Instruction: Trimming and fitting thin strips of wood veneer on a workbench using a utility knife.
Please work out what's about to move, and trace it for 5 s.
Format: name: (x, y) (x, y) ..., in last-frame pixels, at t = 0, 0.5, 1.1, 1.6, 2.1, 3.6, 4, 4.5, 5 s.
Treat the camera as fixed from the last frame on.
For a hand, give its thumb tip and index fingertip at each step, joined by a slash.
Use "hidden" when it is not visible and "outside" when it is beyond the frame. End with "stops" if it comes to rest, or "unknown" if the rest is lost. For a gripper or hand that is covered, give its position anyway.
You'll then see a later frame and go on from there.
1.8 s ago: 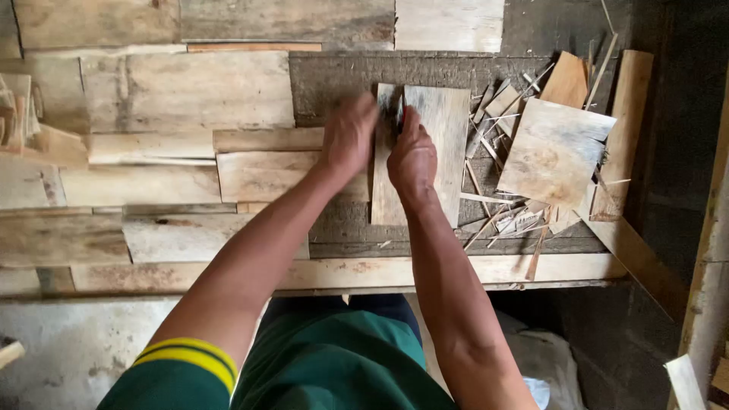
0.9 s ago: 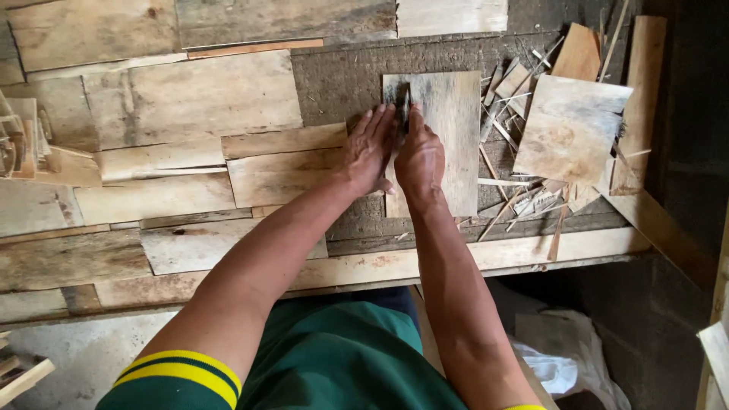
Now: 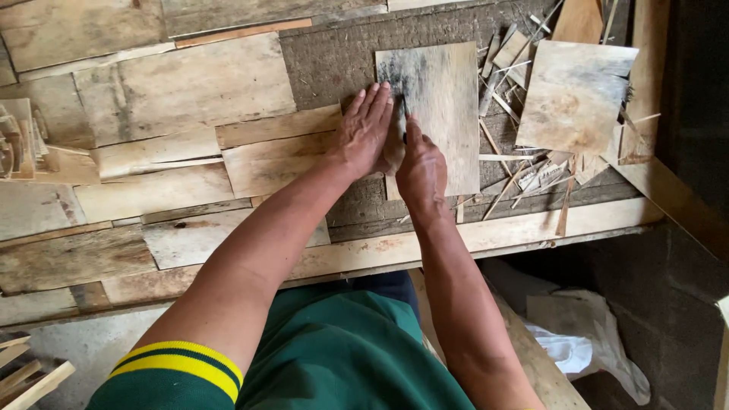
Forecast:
red utility knife: (406, 115) (410, 132) (410, 161) (410, 182) (411, 203) (544, 162) (537, 180) stops
rectangular veneer sheet with dark stain: (431, 121) (431, 121) (431, 121) (431, 121) (431, 121) (445, 125) (453, 120) (526, 127) (594, 139)
narrow veneer strip with dark-stained end: hidden hidden hidden hidden hidden hidden hidden (442, 125) (471, 207)
left hand: (391, 170)/(388, 94) (368, 122)/(391, 87) (391, 156)/(410, 104) (392, 178)/(407, 108) (389, 174)/(407, 109) (397, 157)/(383, 144) (397, 147)/(389, 139) (433, 137)/(439, 137) (450, 185)/(446, 183)
right hand: (417, 150)/(415, 117) (423, 169)/(416, 139) (417, 201)/(419, 162) (417, 221)/(418, 185) (417, 241)/(418, 205) (516, 184)/(532, 168) (447, 179)/(491, 145) (537, 172)/(537, 163) (682, 156)/(684, 138)

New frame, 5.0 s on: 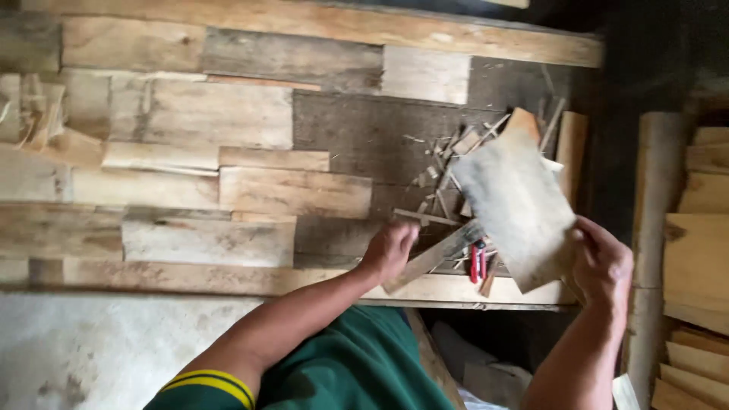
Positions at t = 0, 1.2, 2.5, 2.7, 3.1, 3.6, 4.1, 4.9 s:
rectangular veneer sheet with dark stain: (518, 208) (353, 115) (346, 113) stops
narrow veneer strip with dark-stained end: (433, 257) (393, 230) stops
left hand: (416, 232)/(414, 231) (282, 146)/(285, 134) (284, 138)/(289, 136) (285, 136)/(291, 123) (286, 142)/(296, 130) (290, 149)/(292, 133) (288, 145)/(288, 136) (270, 167)/(244, 141)
right hand: (580, 232)/(582, 220) (409, 128)/(411, 126) (394, 134)/(405, 123) (395, 136)/(410, 121) (392, 137)/(409, 121) (390, 140)/(411, 121) (400, 147)/(412, 120) (333, 171)/(336, 168)

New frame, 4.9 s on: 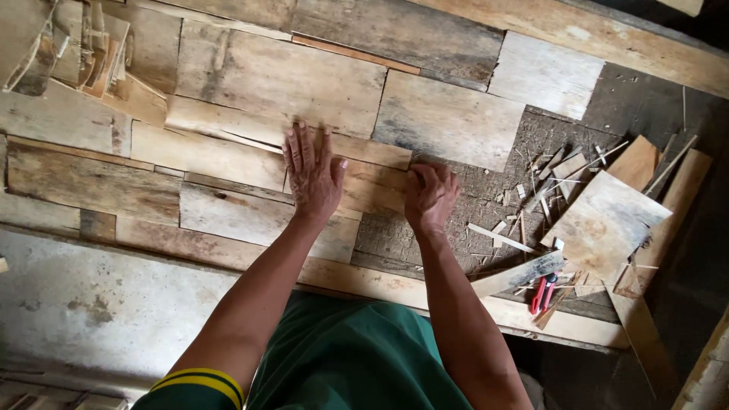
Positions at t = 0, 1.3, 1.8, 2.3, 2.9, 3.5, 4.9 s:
red utility knife: (543, 293) (543, 293) (542, 294) (540, 295) (553, 287) (497, 236) (394, 163)
left hand: (345, 157)/(323, 122) (347, 163)/(320, 131) (386, 197)/(375, 159) (402, 191)/(386, 151) (402, 187)/(388, 146) stops
right hand: (411, 173)/(414, 170) (437, 178)/(441, 173) (514, 255)/(527, 248) (558, 295)/(574, 291) (534, 282)/(549, 286) (531, 228)/(501, 211) (446, 166)/(424, 143)

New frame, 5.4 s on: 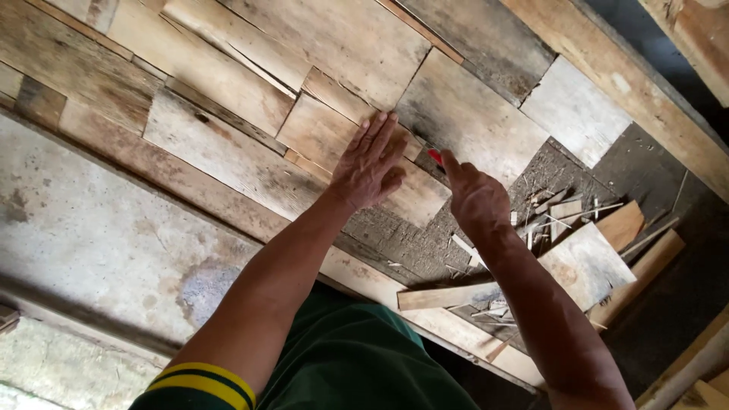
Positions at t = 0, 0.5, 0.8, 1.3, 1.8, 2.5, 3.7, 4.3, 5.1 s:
red utility knife: (436, 157) (447, 163) (469, 180) (436, 143) (457, 161) (473, 243) (465, 262) stops
left hand: (407, 177)/(405, 133) (408, 177)/(405, 135) (407, 177)/(404, 134) (404, 179)/(404, 133) (404, 175)/(402, 134) (407, 179)/(406, 130) (400, 162)/(402, 105) (442, 107)/(453, 55) (445, 107)/(454, 55)
right hand: (460, 177)/(450, 154) (473, 186)/(459, 161) (490, 195)/(475, 180) (458, 147)/(450, 145) (481, 170)/(475, 171) (468, 253)/(482, 250) (487, 214)/(509, 206) (492, 133)/(527, 132) (509, 145)/(524, 140)

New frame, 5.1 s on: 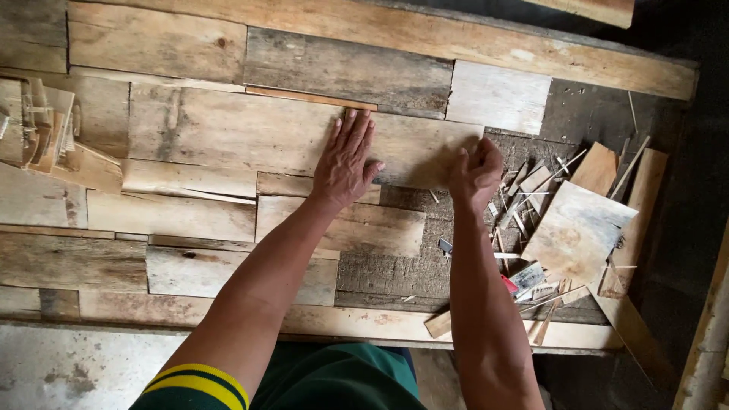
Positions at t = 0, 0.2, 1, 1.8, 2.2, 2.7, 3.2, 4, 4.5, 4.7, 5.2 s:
red utility knife: (505, 281) (505, 281) (505, 281) (505, 281) (505, 281) (505, 281) (505, 281) (449, 283) (564, 300) (552, 316) (568, 317)
rectangular veneer sheet with dark stain: (424, 151) (424, 152) (396, 169) stops
narrow veneer strip with dark-stained end: (513, 287) (513, 287) (513, 287) (513, 287) (513, 287) (513, 287) (513, 287) (513, 287) (513, 287) (450, 264) (464, 259)
left hand: (386, 163)/(370, 118) (385, 163)/(370, 119) (379, 157)/(369, 117) (329, 256)/(312, 219) (299, 305)/(281, 268) (299, 310)/(285, 274) (294, 298)/(286, 266) (378, 332)/(374, 308) (439, 316)/(426, 285) (463, 324)/(461, 276) (473, 299)/(465, 287)
right hand: (465, 156)/(477, 145) (461, 156)/(476, 142) (428, 198)/(438, 201) (562, 313)/(562, 314) (469, 297)/(474, 282) (349, 242)/(353, 243) (357, 243)/(358, 237) (448, 281)/(460, 267) (546, 301)/(556, 296) (530, 309)/(540, 317) (542, 308)/(551, 309)

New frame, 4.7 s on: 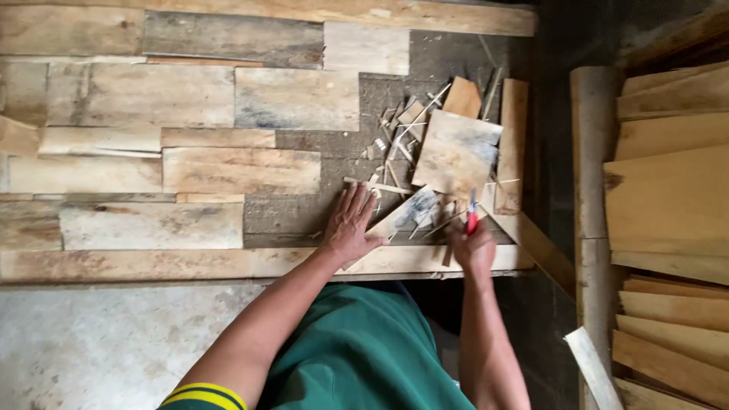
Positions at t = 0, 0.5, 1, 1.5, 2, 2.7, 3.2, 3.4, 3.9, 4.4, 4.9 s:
red utility knife: (472, 221) (484, 219) (506, 206) (487, 228) (452, 248) (453, 244) (392, 221) (417, 187) (396, 173) (376, 178) (336, 200)
narrow veneer strip with dark-stained end: (393, 223) (402, 212) (440, 189) (459, 171) stops
square pale veneer sheet with blue-gray patch: (457, 154) (462, 145) (465, 136) (459, 123) stops
bunch of thin veneer scraps: (393, 157) (393, 157) (405, 155) (416, 171) (415, 177) (407, 171) (405, 165) (406, 164) (388, 163) stops
left hand: (387, 241)/(373, 191) (398, 223)/(388, 213) (418, 203)/(416, 204) (398, 195)/(391, 173) (398, 203)/(396, 162) (383, 228)/(379, 197) (299, 244)/(297, 236) (294, 242)/(296, 237) (346, 229)/(350, 219) (293, 263)/(276, 242) (298, 224)/(265, 200)
right hand: (455, 225)/(468, 232) (466, 221)/(474, 222) (489, 210)/(504, 213) (476, 226)/(483, 233) (438, 247)/(446, 249) (440, 246)/(448, 247) (389, 226)/(391, 213) (418, 196)/(417, 196) (382, 182)/(389, 174) (365, 189)/(377, 186) (326, 209)/(331, 198)

